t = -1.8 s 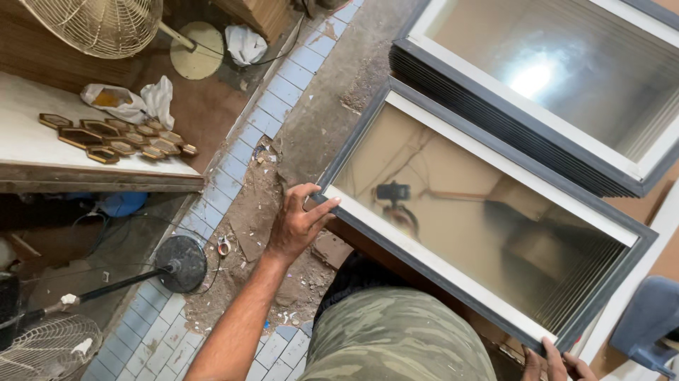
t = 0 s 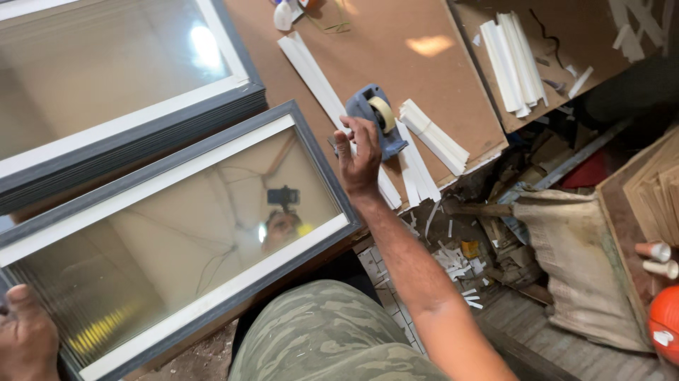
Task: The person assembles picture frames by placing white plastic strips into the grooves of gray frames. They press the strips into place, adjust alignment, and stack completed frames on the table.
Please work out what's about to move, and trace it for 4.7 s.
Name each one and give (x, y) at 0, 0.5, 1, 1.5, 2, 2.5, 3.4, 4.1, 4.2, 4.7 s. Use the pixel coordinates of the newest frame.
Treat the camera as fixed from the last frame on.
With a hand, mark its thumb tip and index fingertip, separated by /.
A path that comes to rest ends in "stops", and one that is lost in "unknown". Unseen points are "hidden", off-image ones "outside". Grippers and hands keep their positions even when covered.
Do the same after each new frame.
short white plastic strip: hidden (413, 162) (426, 158) (386, 188) (319, 177) (315, 171) stops
piece of clear tape: hidden hidden hidden hidden hidden hidden hidden (402, 154) (401, 165) (348, 215)
right hand: (339, 136)/(347, 119) (416, 181)/(426, 174) (433, 179)/(442, 174) (395, 215)/(389, 198) (329, 191)/(329, 184) (322, 182)/(328, 173) (397, 134)/(395, 140) (404, 152)/(405, 154) (400, 166)/(403, 167) (347, 224)/(351, 205)

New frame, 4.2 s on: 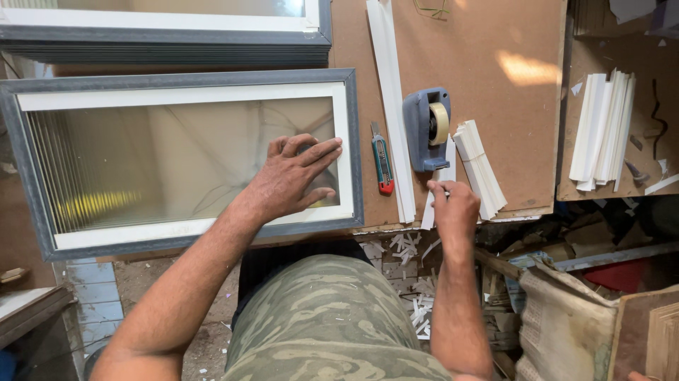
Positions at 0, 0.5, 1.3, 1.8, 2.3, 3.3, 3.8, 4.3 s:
piece of clear tape: (433, 184) (355, 211) (342, 210) hidden hidden hidden hidden hidden
piece of clear tape: hidden hidden hidden hidden hidden (390, 192) (359, 127) (355, 81)
left hand: (331, 196)/(336, 151) (330, 213)/(336, 151) (330, 213)/(337, 150) (330, 212)/(338, 150) (336, 213)/(343, 152) (358, 188)/(357, 140) (346, 135)/(344, 131) (330, 103)/(315, 84)
right hand: (431, 185)/(434, 187) (350, 220)/(363, 202) (338, 207)/(360, 204) (414, 186)/(431, 185) (449, 151)/(442, 156) (394, 196)/(400, 186) (338, 162)/(371, 101) (355, 81)/(358, 85)

